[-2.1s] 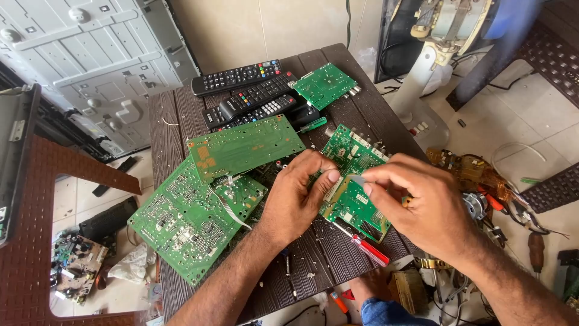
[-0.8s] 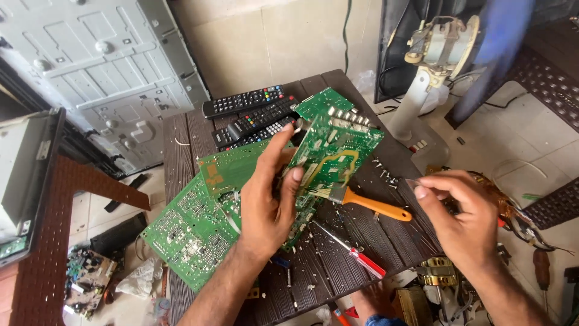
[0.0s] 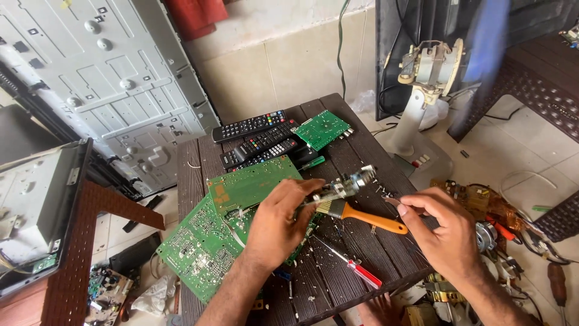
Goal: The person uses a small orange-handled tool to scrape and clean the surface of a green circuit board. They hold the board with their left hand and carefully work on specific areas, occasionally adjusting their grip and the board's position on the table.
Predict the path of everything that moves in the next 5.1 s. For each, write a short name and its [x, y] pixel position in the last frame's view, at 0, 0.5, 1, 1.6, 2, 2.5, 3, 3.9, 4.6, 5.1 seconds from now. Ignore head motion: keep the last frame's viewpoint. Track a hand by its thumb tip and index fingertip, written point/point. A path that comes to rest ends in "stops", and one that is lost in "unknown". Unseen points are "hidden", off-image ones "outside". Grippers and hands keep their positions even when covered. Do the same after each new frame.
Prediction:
green circuit board with a tan trace and ports: [337, 188] [343, 194] [330, 178] [325, 187] [320, 187] [326, 192] [325, 188] stops
small grey metal scraper blade: [393, 202] [390, 202] [392, 203] [391, 202] [390, 202] [381, 200] [357, 192] [357, 196] [357, 205] [357, 207]
left hand: [316, 206]/[321, 186] [319, 205]/[326, 196] [304, 188]/[305, 175] [300, 186]/[300, 172] [295, 184]/[289, 168] [297, 188]/[300, 176] [298, 183]/[299, 170] stops
right hand: [404, 211]/[404, 201] [401, 212]/[402, 201] [402, 216]/[400, 204] [401, 213]/[399, 203] [399, 213]/[399, 204] [394, 210]/[392, 201] [370, 195]/[360, 187] [371, 197]/[360, 186] [366, 207]/[361, 201] [367, 211]/[365, 208]

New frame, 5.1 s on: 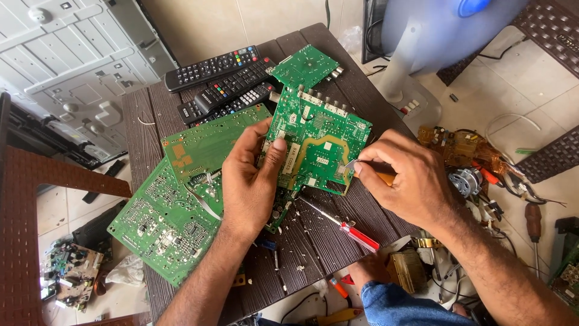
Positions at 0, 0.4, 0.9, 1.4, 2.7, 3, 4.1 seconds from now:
right hand: [362, 167]/[361, 164] [361, 166]/[359, 163] [361, 166]/[359, 165] [360, 164]/[357, 165] [358, 166]/[351, 167] stops

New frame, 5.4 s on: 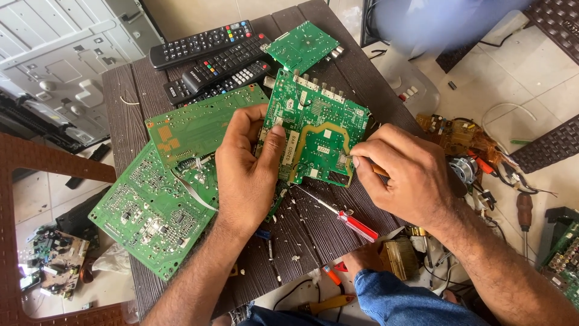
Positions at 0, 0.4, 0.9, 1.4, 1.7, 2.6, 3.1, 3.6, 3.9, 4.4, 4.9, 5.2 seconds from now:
small grey metal scraper blade: [349, 158] [348, 159] [347, 161] [347, 161] [347, 162] [345, 164] [344, 166] [342, 167] [344, 166] [346, 153] stops
right hand: [358, 154]/[351, 155] [358, 156]/[349, 157] [356, 156]/[349, 159] [353, 158]/[348, 160] [356, 159]/[349, 162] [354, 162]/[348, 165] [354, 163]/[346, 167] [352, 165]/[347, 169] [355, 163]/[347, 165] [359, 152]/[352, 150] stops

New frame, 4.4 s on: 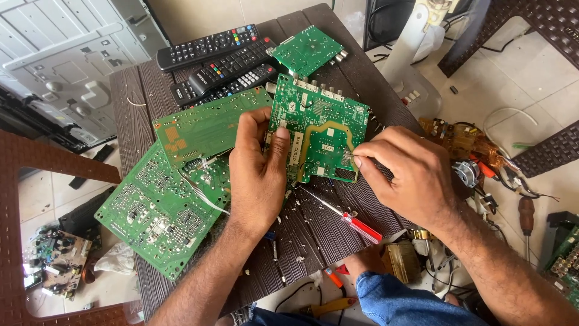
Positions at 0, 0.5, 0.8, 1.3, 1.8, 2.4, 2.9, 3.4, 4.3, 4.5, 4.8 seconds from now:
green circuit board with a tan trace and ports: [317, 130] [318, 132] [319, 131] [318, 132] [319, 132] [317, 131] [317, 131] [319, 134] [324, 133] [329, 132] [322, 153]
small grey metal scraper blade: [351, 156] [350, 158] [351, 157] [351, 158] [350, 160] [351, 160] [351, 159] [348, 162] [340, 161] [344, 161] [351, 162]
left hand: [279, 130]/[277, 117] [280, 130]/[277, 117] [279, 131]/[276, 119] [279, 132]/[276, 118] [280, 132]/[276, 117] [279, 131]/[275, 117] [278, 131]/[274, 117] [280, 132]/[278, 117] [297, 135]/[289, 128] [298, 143]/[288, 131] [292, 152]/[282, 126]
right hand: [363, 155]/[357, 153] [360, 155]/[353, 156] [360, 154]/[354, 156] [358, 156]/[354, 159] [361, 156]/[355, 160] [360, 155]/[355, 159] [362, 153]/[357, 158] [359, 166]/[353, 168] [343, 176]/[339, 144] unknown

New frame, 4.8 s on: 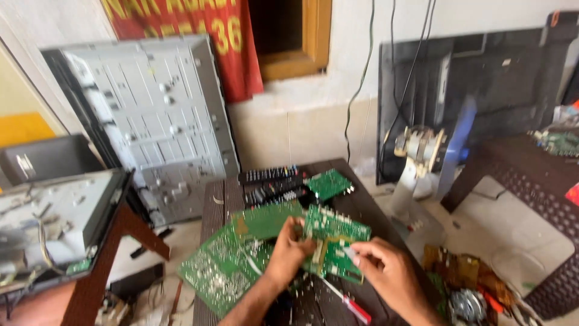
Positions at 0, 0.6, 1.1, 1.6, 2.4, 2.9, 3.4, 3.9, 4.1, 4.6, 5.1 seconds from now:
small grey metal scraper blade: [351, 254] [352, 249] hidden hidden hidden [346, 258] [351, 256] [344, 260] [344, 262] stops
left hand: [314, 241]/[310, 224] [315, 244]/[298, 217] [315, 233]/[300, 215] [316, 232]/[311, 214] [316, 232]/[318, 220] [318, 244]/[302, 216] [312, 244]/[301, 217] [309, 251]/[300, 217] [313, 249]/[301, 217] [313, 250]/[306, 211] [313, 248]/[311, 211]
right hand: [353, 257]/[350, 248] [358, 257]/[355, 252] [350, 254]/[347, 248] [350, 257]/[347, 251] [350, 259]/[346, 256] [353, 261]/[349, 253] [357, 258]/[353, 249] [352, 258]/[348, 252] [351, 262]/[348, 256] stops

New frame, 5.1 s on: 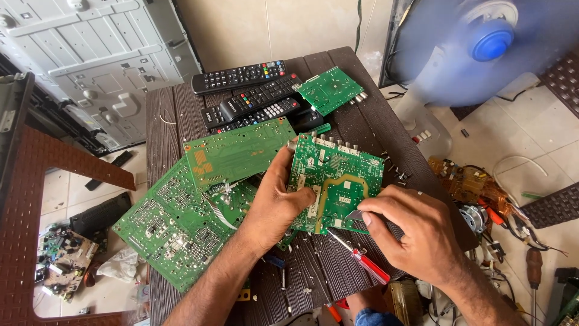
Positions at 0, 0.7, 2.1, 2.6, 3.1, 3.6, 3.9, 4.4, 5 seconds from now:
left hand: [311, 194]/[307, 137] [314, 194]/[300, 138] [315, 192]/[294, 142] [315, 190]/[298, 142] [314, 191]/[289, 146] [315, 191]/[296, 142] [316, 189]/[301, 140] [314, 192]/[306, 141] [315, 191]/[297, 142]

